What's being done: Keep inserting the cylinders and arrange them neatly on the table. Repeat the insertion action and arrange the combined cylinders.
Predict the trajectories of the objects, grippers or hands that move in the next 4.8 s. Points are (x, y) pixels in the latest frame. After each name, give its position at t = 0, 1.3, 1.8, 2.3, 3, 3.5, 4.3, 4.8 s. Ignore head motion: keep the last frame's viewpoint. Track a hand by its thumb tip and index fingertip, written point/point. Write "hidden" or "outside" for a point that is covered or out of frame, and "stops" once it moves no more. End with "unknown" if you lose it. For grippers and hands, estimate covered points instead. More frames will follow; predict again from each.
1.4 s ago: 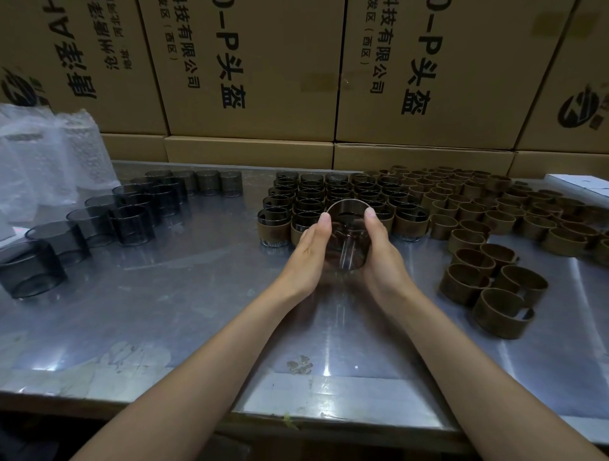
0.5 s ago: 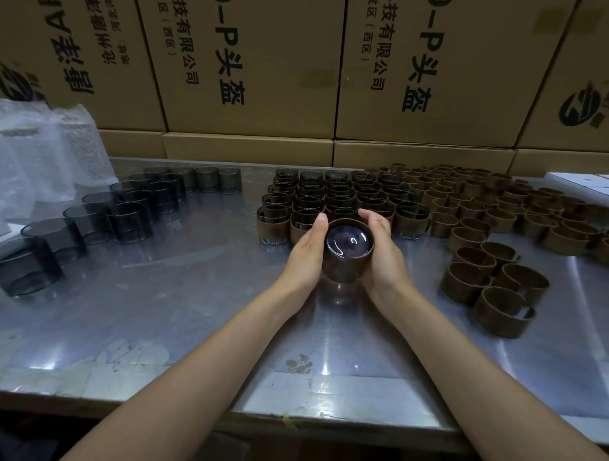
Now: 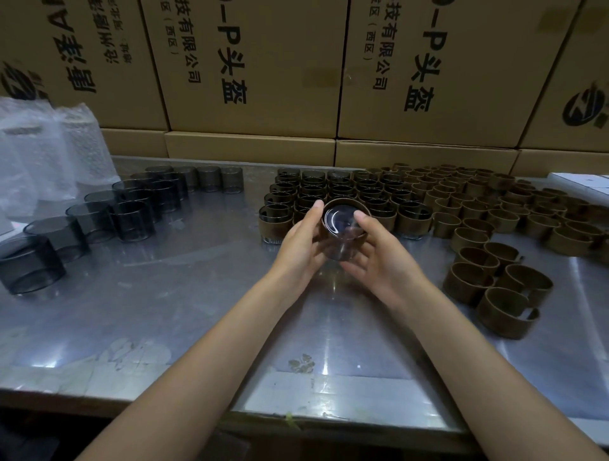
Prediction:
smoky black glass cylinder: (344, 231) (352, 222) (345, 264) (336, 260) (378, 251) (388, 236) stops
brown split cylinder sleeve: (344, 224) (354, 224) (346, 252) (337, 256) (378, 255) (387, 241) stops
left hand: (322, 205)/(339, 217) (329, 213)/(360, 220) (320, 203)/(325, 252) (324, 211)/(335, 256) (285, 204)/(298, 214) (284, 217)/(260, 206) (284, 221)/(260, 207) (212, 243)/(198, 223)
right hand: (351, 216)/(339, 220) (384, 224)/(344, 215) (363, 207)/(343, 240) (333, 225)/(327, 254) (365, 244)/(379, 220) (383, 229)/(410, 212) (381, 226)/(411, 218) (395, 253)/(398, 267)

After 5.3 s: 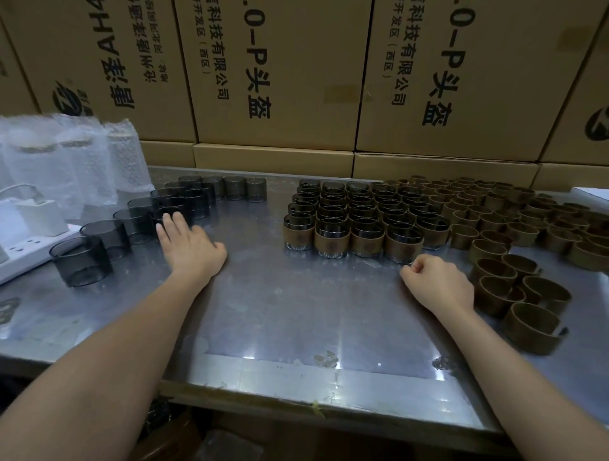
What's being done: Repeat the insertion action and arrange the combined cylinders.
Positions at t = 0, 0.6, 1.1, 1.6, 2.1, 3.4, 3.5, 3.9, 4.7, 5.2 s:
smoky black glass cylinder: (172, 221) (247, 242) (375, 278) (375, 250) (385, 266) (383, 269) (383, 269) (383, 269) (383, 269) (378, 267)
brown split cylinder sleeve: (495, 272) (495, 272) (495, 272) (495, 272) (495, 272) (425, 264) (427, 257) (417, 240) (387, 242) (382, 245)
left hand: (214, 240)/(192, 235) (262, 255)/(264, 252) (368, 298)/(375, 301) (366, 264)/(369, 237) (367, 273)/(363, 258) (355, 269)/(361, 270) (354, 268)/(360, 269) (365, 264)/(363, 243) (389, 263)/(377, 224) (384, 249)/(375, 227)
right hand: (405, 263)/(412, 278) (404, 262)/(411, 277) (380, 254)/(380, 275) (362, 262)/(373, 250) (366, 265)/(381, 243) (403, 265)/(434, 247) (404, 260)/(438, 242) (386, 234)/(411, 225) (402, 228)/(386, 236) (397, 234)/(381, 239)

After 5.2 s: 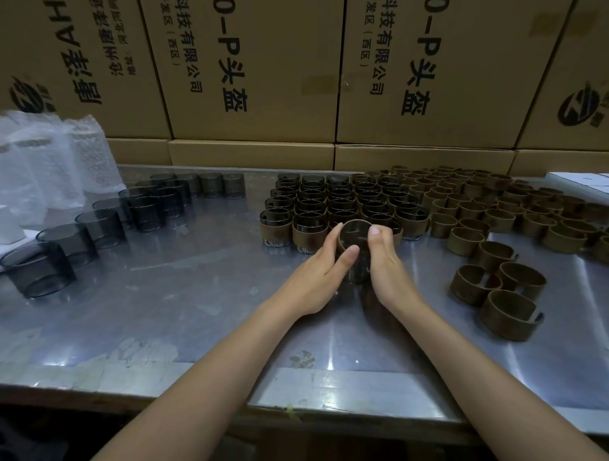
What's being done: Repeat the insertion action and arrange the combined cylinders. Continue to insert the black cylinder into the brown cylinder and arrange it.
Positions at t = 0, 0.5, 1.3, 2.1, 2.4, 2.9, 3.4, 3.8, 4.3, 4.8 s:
smoky black glass cylinder: (356, 260) (350, 263) (354, 253) (351, 232) (355, 236) (355, 261) (350, 271) (398, 263) (423, 240) (420, 238)
brown split cylinder sleeve: (357, 238) (348, 237) (354, 236) (352, 227) (356, 237) (354, 250) (350, 276) (398, 269) (422, 245) (419, 242)
left hand: (359, 242)/(352, 220) (343, 241)/(348, 235) (333, 230)/(341, 236) (340, 237)/(354, 234) (340, 241)/(360, 238) (322, 204)/(353, 242) (337, 231)/(343, 265) (310, 225)/(322, 237) (300, 248)/(289, 219) (302, 250)/(289, 219)
right hand: (373, 226)/(358, 231) (361, 228)/(351, 229) (368, 223)/(353, 224) (371, 226)/(341, 229) (388, 237)/(346, 233) (391, 203)/(340, 240) (338, 264)/(368, 263) (379, 248)/(406, 236) (410, 233)/(418, 227) (410, 226)/(429, 217)

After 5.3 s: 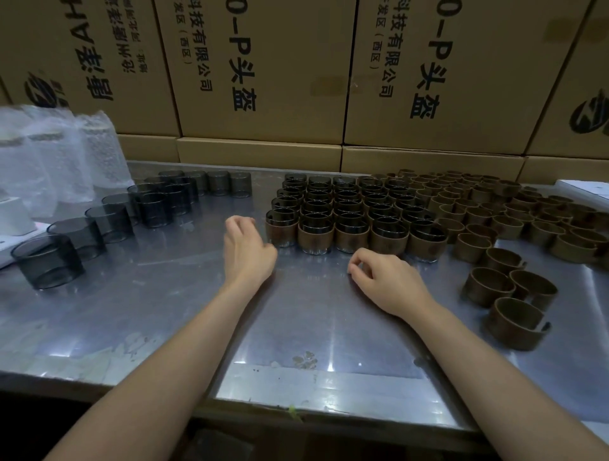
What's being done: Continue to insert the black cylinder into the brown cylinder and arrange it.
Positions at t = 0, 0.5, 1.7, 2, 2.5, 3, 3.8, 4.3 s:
smoky black glass cylinder: (155, 210) (151, 206) (350, 269) (352, 252) (351, 244) (363, 271) stops
brown split cylinder sleeve: (488, 287) (488, 287) (488, 287) (488, 287) (488, 287) (488, 287) (456, 269) (419, 253)
left hand: (262, 244)/(250, 221) (190, 227)/(166, 212) (353, 288)/(369, 284) (349, 235)/(358, 224) (332, 226)/(341, 225) (338, 258)/(342, 268) (340, 254)/(353, 259) (340, 255)/(351, 262)
right hand: (351, 262)/(350, 268) (353, 260)/(354, 263) (356, 268)/(357, 262) (363, 246)/(360, 261) (355, 240)/(356, 236) (349, 256)/(361, 256) (393, 246)/(398, 246) (396, 252)/(412, 235)

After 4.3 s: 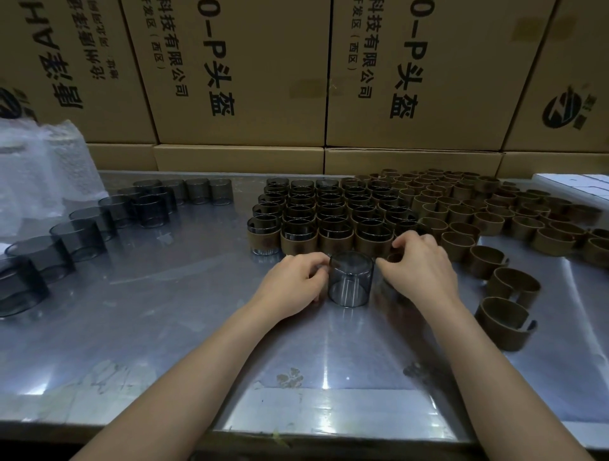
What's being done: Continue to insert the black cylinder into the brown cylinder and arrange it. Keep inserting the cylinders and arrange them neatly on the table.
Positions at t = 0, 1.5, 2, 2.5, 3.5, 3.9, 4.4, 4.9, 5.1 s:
smoky black glass cylinder: (350, 279) (350, 279) (347, 275) (348, 273) (342, 254) (345, 255) (339, 249) (341, 245) (344, 249)
brown split cylinder sleeve: (403, 257) (352, 245) (346, 253) (346, 252) (341, 235) (343, 245) (340, 242) (340, 240) (343, 249)
left hand: (324, 262)/(336, 268) (338, 241)/(346, 249) (348, 255)/(343, 238) (344, 255)/(345, 242) (321, 223)/(336, 233) (323, 227)/(336, 234) (324, 231)/(326, 226) (323, 229)/(346, 236) (325, 239)/(352, 240)
right hand: (381, 256)/(396, 237) (352, 233)/(347, 235) (347, 233)/(340, 241) (337, 249)/(334, 250) (352, 216)/(333, 231) (358, 219)/(334, 230) (346, 237)/(328, 241) (361, 243)/(326, 242) (367, 250)/(321, 243)

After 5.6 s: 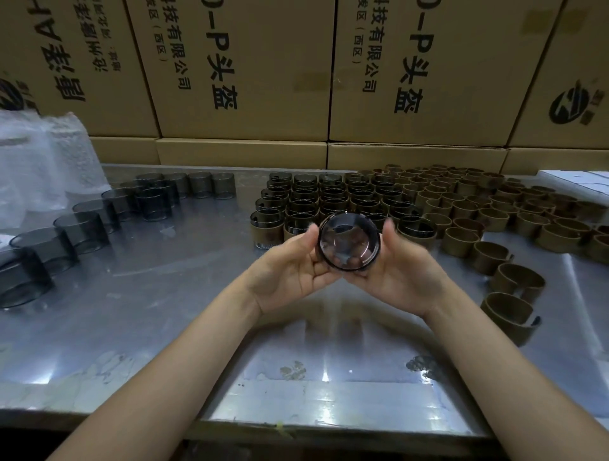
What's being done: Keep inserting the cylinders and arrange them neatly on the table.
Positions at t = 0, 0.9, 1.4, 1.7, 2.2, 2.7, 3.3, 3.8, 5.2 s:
smoky black glass cylinder: (381, 233) (381, 233) (381, 233) (381, 233) (376, 233) (372, 228) stops
brown split cylinder sleeve: (383, 239) (383, 239) (383, 239) (383, 239) (373, 238) (369, 234) stops
smoky black glass cylinder: (417, 235) (417, 235) (417, 235) (417, 235) (414, 230) (409, 225) (405, 223) (405, 228) (405, 228)
brown split cylinder sleeve: (419, 240) (419, 240) (419, 240) (419, 240) (414, 235) (410, 231) stops
smoky black glass cylinder: (348, 241) (335, 270) (294, 267) (264, 262) (261, 246) (264, 242) stops
brown split cylinder sleeve: (348, 241) (336, 262) (295, 273) (267, 266) (261, 250) (264, 246) (267, 242) (266, 248) (266, 248)
left hand: (323, 220)/(358, 236) (346, 230)/(335, 264) (310, 280)/(289, 270) (273, 266)/(269, 252) (308, 245)/(305, 214) (304, 237)/(302, 214) (309, 230)/(304, 206) (199, 216)/(192, 208) (183, 222)/(172, 229)
right hand: (373, 219)/(325, 233) (351, 219)/(337, 260) (339, 239)/(344, 230) (352, 247)/(388, 212) (341, 242)/(378, 206) (341, 237)/(378, 204) (340, 234)/(381, 201) (345, 250)/(355, 251) (342, 250)/(350, 257)

